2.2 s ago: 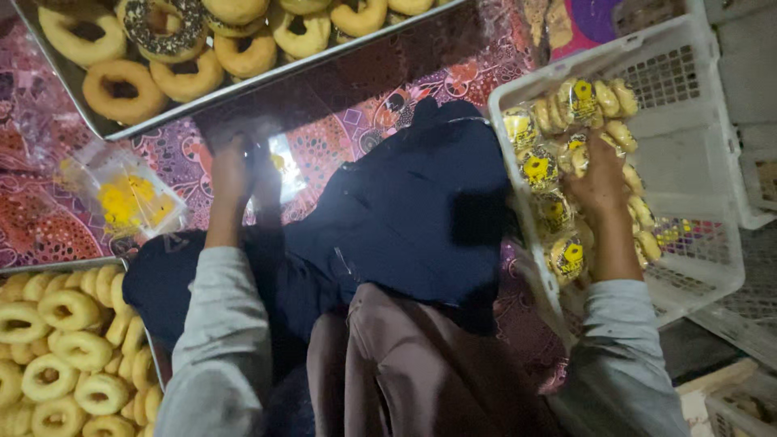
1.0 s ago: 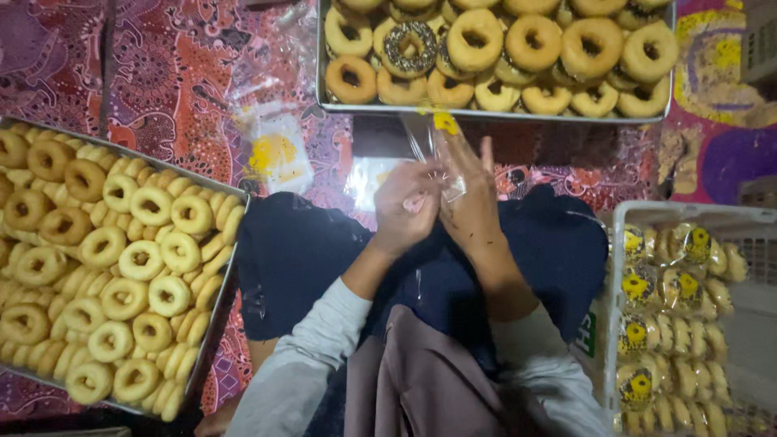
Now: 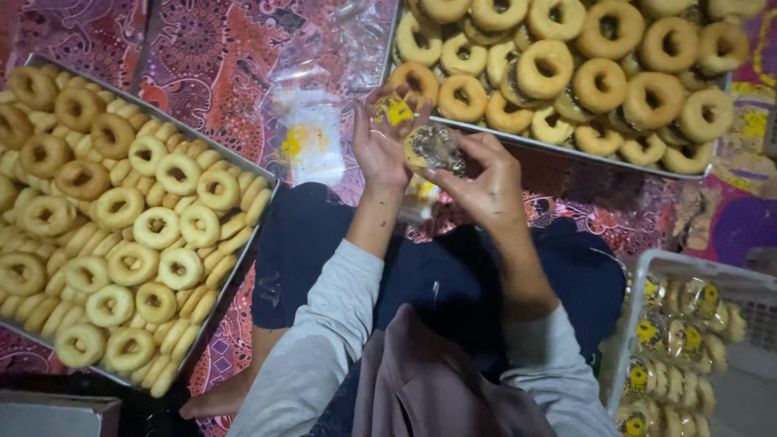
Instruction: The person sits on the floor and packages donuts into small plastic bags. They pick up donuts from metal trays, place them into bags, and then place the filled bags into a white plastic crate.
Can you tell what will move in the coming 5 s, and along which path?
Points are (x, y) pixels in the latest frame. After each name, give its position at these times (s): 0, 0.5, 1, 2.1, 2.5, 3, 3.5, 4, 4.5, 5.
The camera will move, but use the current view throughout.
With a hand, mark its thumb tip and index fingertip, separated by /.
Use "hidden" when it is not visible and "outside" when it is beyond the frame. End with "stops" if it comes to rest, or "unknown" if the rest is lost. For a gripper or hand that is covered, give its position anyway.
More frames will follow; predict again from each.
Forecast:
chocolate sprinkle donut: (433, 149) (444, 128) (370, 240) (339, 269) (312, 223) (429, 203) (488, 196) stops
clear plastic bag with yellow logo: (396, 121) (436, 123) (370, 236) (340, 270) (314, 222) (427, 205) (488, 198) stops
clear plastic bag with yellow logo: hidden hidden hidden hidden hidden (413, 185) (418, 191) (440, 179) (450, 176) (437, 142)
left hand: (352, 105)/(379, 89) (441, 172)/(415, 132) (343, 244)/(349, 238) (297, 265)/(285, 250) (291, 250)/(298, 255) (407, 195)/(398, 187) (414, 172)/(415, 169) (440, 167)/(435, 149) (431, 173)/(430, 166) (444, 134)/(433, 103)
right hand: (437, 180)/(452, 137) (441, 151)/(462, 109) (372, 249)/(379, 229) (345, 267)/(339, 245) (350, 232)/(351, 232) (445, 200)/(449, 184) (461, 171)/(468, 169) (456, 159)/(458, 163) (465, 177)/(463, 165) (472, 176)/(469, 160)

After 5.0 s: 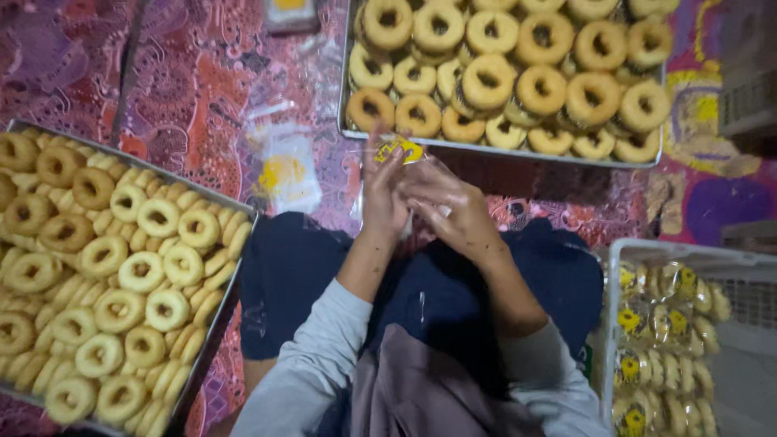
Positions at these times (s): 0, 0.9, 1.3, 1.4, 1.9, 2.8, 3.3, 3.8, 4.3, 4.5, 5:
chocolate sprinkle donut: (465, 212) (465, 212) (465, 212) (465, 212) (465, 212) (465, 212) (465, 212) (465, 212) (466, 219) (455, 213) (527, 274)
clear plastic bag with yellow logo: (466, 213) (466, 213) (466, 213) (466, 213) (466, 213) (466, 213) (466, 213) (466, 213) (466, 220) (455, 216) (526, 275)
golden donut with chocolate sprinkles on one side: (488, 80) (420, 168) (415, 169) (416, 185) (322, 292) (299, 285) (288, 284) (325, 273) (463, 215) (455, 209) (531, 269)
clear plastic bag with yellow logo: (395, 168) (376, 149) (408, 163) (408, 181) (322, 287) (300, 286) (289, 283) (326, 274) (462, 216) (455, 210) (529, 272)
left hand: (400, 159)/(387, 132) (342, 137)/(363, 118) (425, 213)/(385, 179) (429, 228)/(398, 204) (310, 290)/(311, 282) (278, 312)/(264, 298) (262, 297)/(268, 299) (313, 282)/(311, 289) (451, 203)/(440, 207) (457, 207)/(456, 203) (509, 289)/(535, 265)
right hand: (429, 195)/(425, 180) (417, 198)/(452, 152) (414, 195)/(432, 162) (419, 198)/(430, 168) (342, 283)/(333, 269) (329, 306)/(325, 272) (318, 269)/(320, 271) (390, 249)/(405, 229) (469, 203)/(477, 199) (478, 200)/(473, 201) (548, 249)/(519, 236)

